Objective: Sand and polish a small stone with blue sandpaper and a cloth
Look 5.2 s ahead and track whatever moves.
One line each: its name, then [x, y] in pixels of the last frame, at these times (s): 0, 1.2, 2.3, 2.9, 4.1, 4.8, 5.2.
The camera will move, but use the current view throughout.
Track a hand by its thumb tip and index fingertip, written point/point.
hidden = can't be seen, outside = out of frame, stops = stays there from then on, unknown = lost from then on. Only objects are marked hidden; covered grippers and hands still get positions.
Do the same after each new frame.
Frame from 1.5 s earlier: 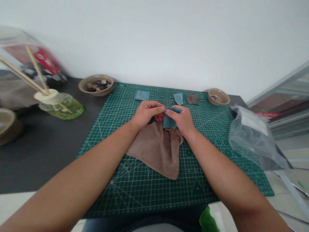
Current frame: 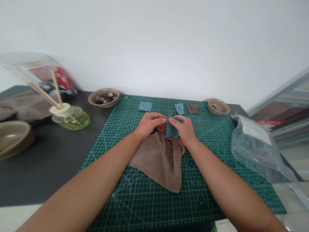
left hand: [168, 121]/[168, 122] [168, 121]/[168, 122] [166, 119]/[166, 122] [165, 116]/[167, 120] [168, 119]/[166, 117] [165, 120]/[165, 118] [169, 121]/[163, 118]

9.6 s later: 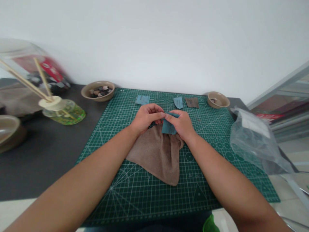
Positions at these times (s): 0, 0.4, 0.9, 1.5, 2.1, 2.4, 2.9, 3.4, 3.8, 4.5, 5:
left hand: [167, 116]/[163, 114] [166, 115]/[162, 114] [166, 115]/[163, 114] [166, 115]/[163, 114] [165, 114]/[163, 113] [164, 113]/[163, 113] [160, 112]/[162, 112] [162, 112]/[163, 111] [162, 112]/[163, 112] [162, 113]/[164, 113] [164, 113]/[164, 113]

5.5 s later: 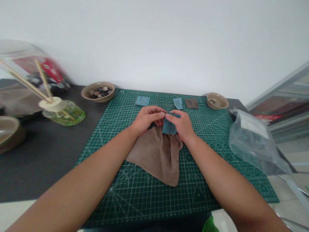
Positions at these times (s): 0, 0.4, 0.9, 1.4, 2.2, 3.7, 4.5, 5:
small stone: [165, 114] [164, 114] hidden hidden hidden [159, 119] stops
left hand: [166, 115]/[166, 114] [166, 115]/[166, 114] [163, 116]/[166, 114] [164, 111]/[165, 114] [152, 124]/[156, 120] [160, 122]/[162, 117] [161, 121]/[160, 118] [162, 121]/[160, 119]
right hand: [164, 114]/[166, 118] [164, 114]/[165, 117] [165, 114]/[165, 117] [164, 115]/[165, 118] [164, 115]/[165, 118] [161, 120]/[162, 122] stops

